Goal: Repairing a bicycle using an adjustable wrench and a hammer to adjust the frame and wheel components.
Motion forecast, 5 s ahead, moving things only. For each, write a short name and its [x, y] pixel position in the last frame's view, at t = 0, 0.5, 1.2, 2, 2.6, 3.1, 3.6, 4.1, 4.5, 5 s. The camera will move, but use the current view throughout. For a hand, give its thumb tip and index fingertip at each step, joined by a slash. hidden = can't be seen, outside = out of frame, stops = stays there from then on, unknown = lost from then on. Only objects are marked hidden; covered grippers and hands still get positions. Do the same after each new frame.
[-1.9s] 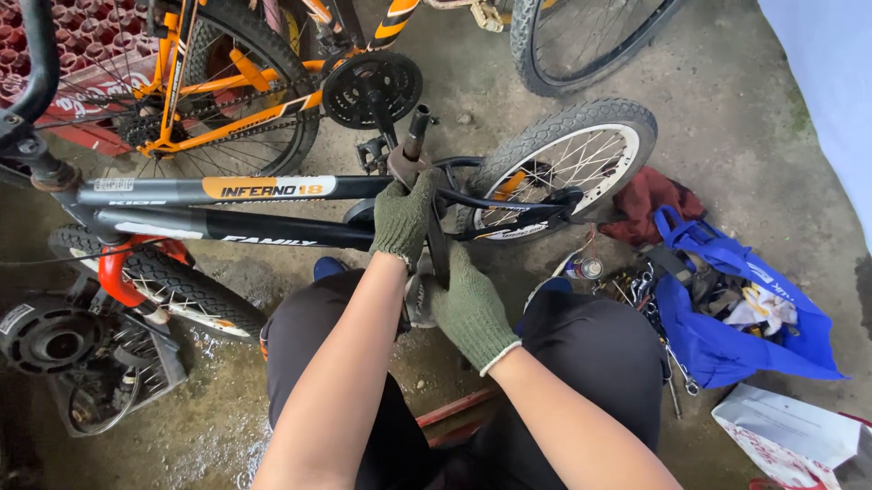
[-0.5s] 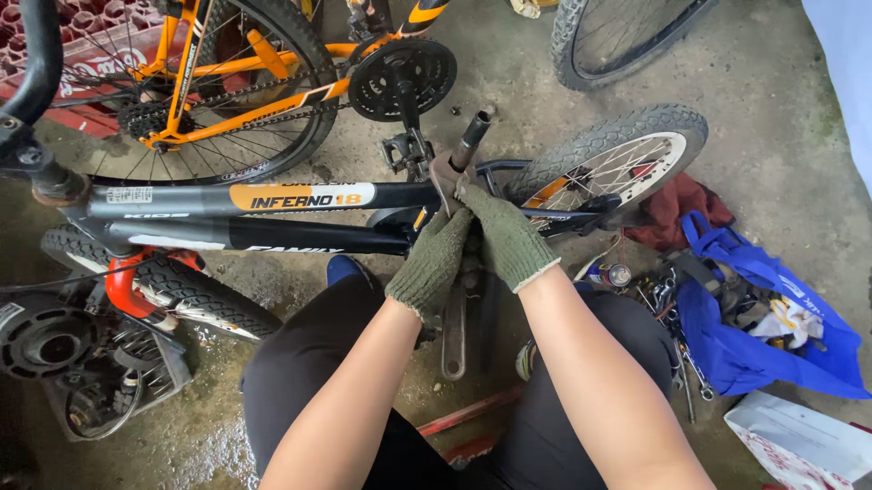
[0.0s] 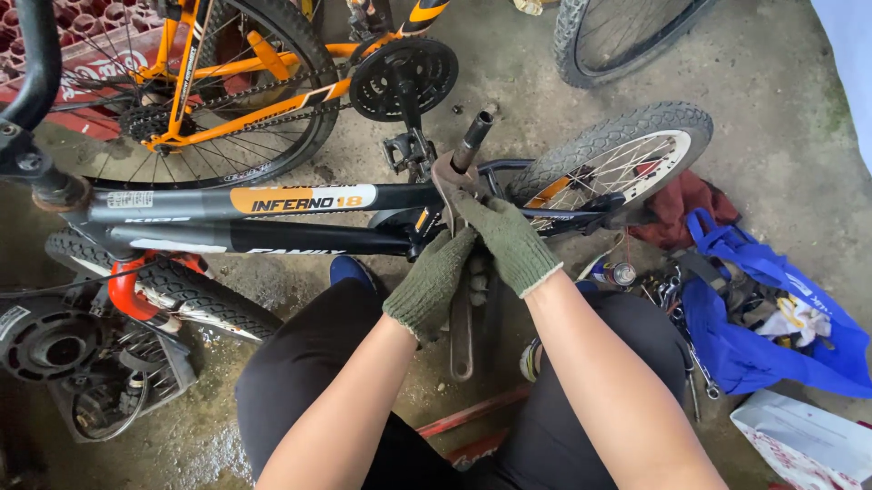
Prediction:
large adjustable wrench: [462, 265] [483, 266] [502, 227] [491, 232] [488, 251] [502, 239] [501, 232] [489, 239] stops
left hand: [474, 230]/[472, 234] [470, 223]/[488, 235] [485, 205]/[478, 202] [487, 178]/[474, 193] [473, 192]/[484, 193] [509, 169]/[506, 179] [516, 159]/[507, 183] [502, 171]/[495, 195] [478, 192]/[487, 202] [494, 168]/[486, 188]
right hand: [460, 197]/[459, 217] [472, 299]/[501, 237] [508, 296]/[522, 253] [498, 291]/[510, 261] [503, 335]/[519, 286] [499, 302]/[522, 260] [489, 295]/[516, 259] [492, 317]/[504, 274] [476, 303]/[504, 266] [493, 296]/[503, 262]

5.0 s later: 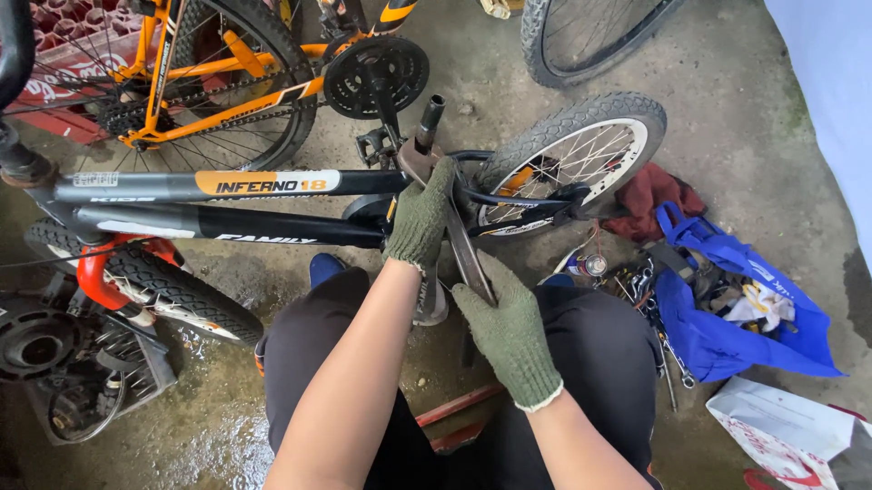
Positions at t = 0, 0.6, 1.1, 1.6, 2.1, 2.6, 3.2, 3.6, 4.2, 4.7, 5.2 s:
large adjustable wrench: [455, 229] [457, 220] [454, 221] [459, 223] [473, 215] [472, 211] [460, 221] [439, 227] [441, 225] [458, 218] [477, 212]
ball-peen hammer: [469, 343] [469, 343] [469, 343] [469, 343] [469, 343] [469, 343] [469, 343] [487, 348] [515, 355] [539, 362] [587, 423]
black Inferno 18 kids' bicycle: [339, 207] [339, 207] [342, 201] [336, 204] [334, 207] [321, 203] stops
left hand: [462, 158]/[456, 179] [425, 128]/[397, 123] [476, 48]/[477, 91] [474, 57]/[475, 86] [478, 65]/[473, 85] [432, 178]/[400, 163] [483, 199]/[470, 207] [461, 218]/[446, 227] [448, 226]/[460, 228] [490, 217]/[478, 208] [508, 205]/[491, 203]
right hand: [458, 282]/[469, 249] [465, 280]/[474, 249] [476, 289]/[470, 252] [482, 290]/[475, 253] [503, 276]/[495, 243] [496, 262]/[502, 236] [489, 273]/[483, 265] [432, 274]/[421, 261] [462, 302]/[430, 277] [524, 321]/[514, 327] [533, 336]/[529, 333]

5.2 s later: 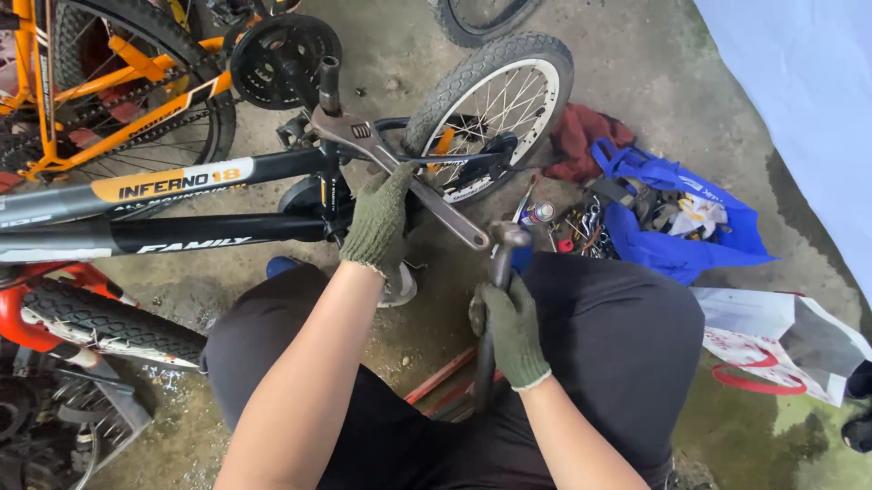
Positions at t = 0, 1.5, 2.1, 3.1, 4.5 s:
ball-peen hammer: [493, 310] [501, 301] [518, 307] [474, 292] [555, 296]
left hand: [428, 162]/[417, 167] [399, 163]/[409, 166] [392, 162]/[392, 154] [397, 160]/[394, 150] [402, 153]/[416, 149]
right hand: [484, 282]/[481, 281] [472, 293]/[476, 307] [513, 294]/[498, 315] [448, 281]/[454, 315] [519, 277]/[525, 300]

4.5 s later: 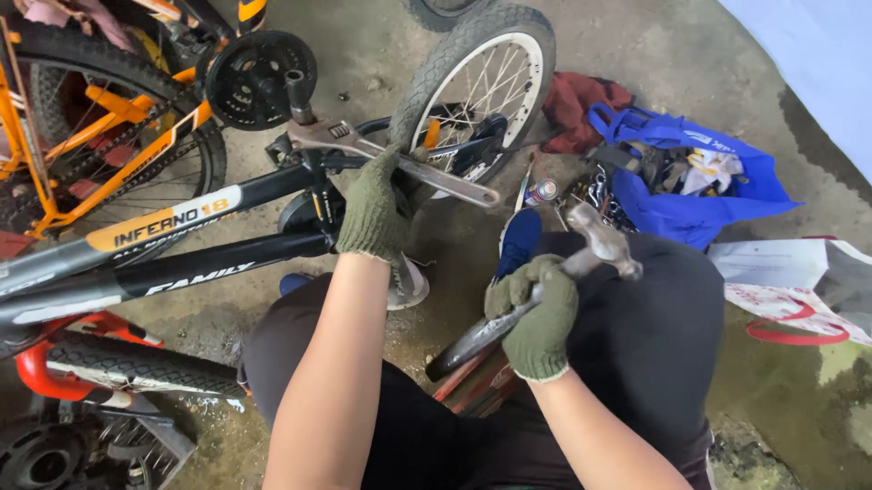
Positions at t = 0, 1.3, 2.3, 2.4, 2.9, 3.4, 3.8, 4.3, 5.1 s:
large adjustable wrench: [395, 161] [394, 163] [396, 167] [393, 162] [394, 167] [397, 165] [391, 168] [396, 186] [388, 150]
ball-peen hammer: [534, 294] [516, 287] [489, 294] [511, 293] [511, 304] [479, 287] [462, 288] [461, 300] [445, 281]
left hand: [388, 153]/[402, 146] [392, 150]/[403, 141] [391, 148]/[407, 143] [389, 151]/[404, 143] [400, 143]/[410, 144] [397, 149]/[403, 147] [408, 159]/[406, 150] [425, 166]/[412, 167] [237, 129]/[239, 134]
right hand: [522, 263]/[531, 286] [519, 250]/[515, 279] [500, 249]/[490, 264] [517, 242]/[515, 268] [521, 262]/[517, 294] [488, 249]/[478, 261] [465, 253]/[467, 261] [475, 234]/[480, 237] [470, 132]/[478, 146]

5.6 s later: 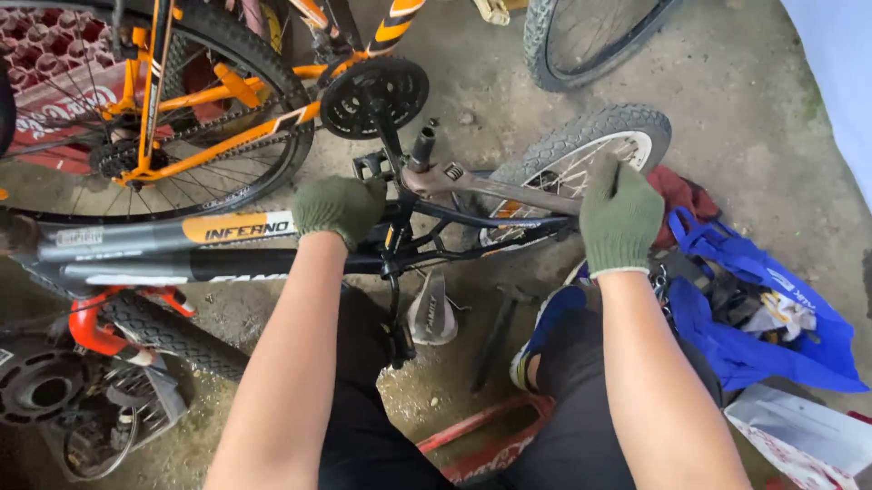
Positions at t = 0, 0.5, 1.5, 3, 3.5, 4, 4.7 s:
large adjustable wrench: [504, 192] [501, 192] [462, 229] [470, 255] [464, 251] [451, 266] [427, 267]
left hand: [372, 184]/[356, 198] [385, 190]/[365, 201] [434, 171]/[430, 193] [443, 204]/[426, 210] [521, 294]/[527, 291] [477, 288]/[490, 306] [449, 292]/[464, 315]
right hand: [608, 160]/[606, 192] [574, 171]/[590, 194] [488, 262]/[490, 270] [436, 189]/[422, 203] [430, 188]/[421, 206] [426, 188]/[419, 205] [420, 186]/[414, 212]

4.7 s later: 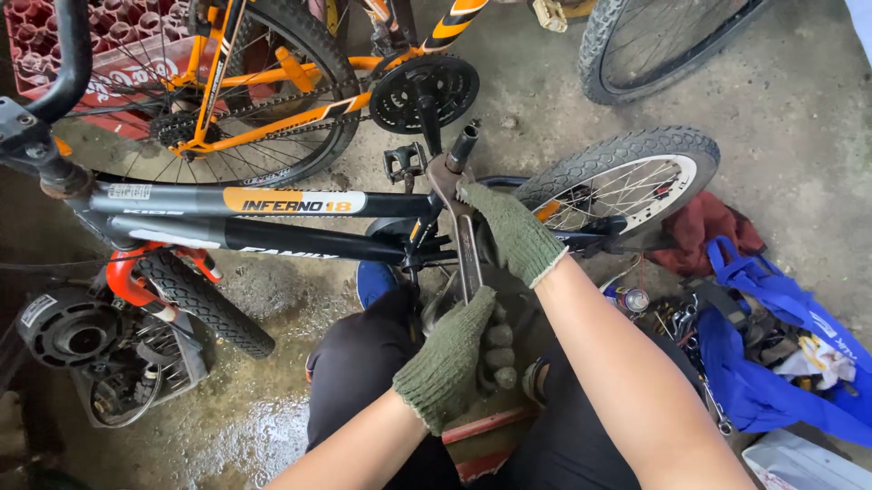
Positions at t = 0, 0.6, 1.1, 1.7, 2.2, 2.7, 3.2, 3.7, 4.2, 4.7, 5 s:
large adjustable wrench: [467, 264] [455, 256] [434, 251] [405, 242] [391, 229] [379, 231] [345, 210] [362, 219] [410, 245] [441, 244] [456, 258]
black Inferno 18 kids' bicycle: [364, 225] [364, 225] [364, 225] [364, 225] [364, 225] [364, 225] [364, 225] [364, 225] [364, 225] [364, 225] [389, 228]
left hand: [487, 291]/[499, 316] [465, 289]/[482, 310] [444, 282]/[440, 305] [436, 292]/[406, 303] [385, 294]/[379, 284] [352, 283]/[345, 257] [309, 236]/[310, 213] [333, 251]/[321, 240] [384, 307]/[373, 277] [383, 259]/[385, 240] [398, 149]/[360, 151]
right hand: [468, 184]/[458, 209] [464, 184]/[451, 192] [461, 183]/[450, 190] [449, 175]/[438, 179] [447, 165]/[419, 167] [447, 159]/[422, 164] [412, 163]/[408, 174] [447, 195]/[421, 199] [422, 236]/[404, 249] [433, 218]/[429, 233] [450, 233]/[440, 240]

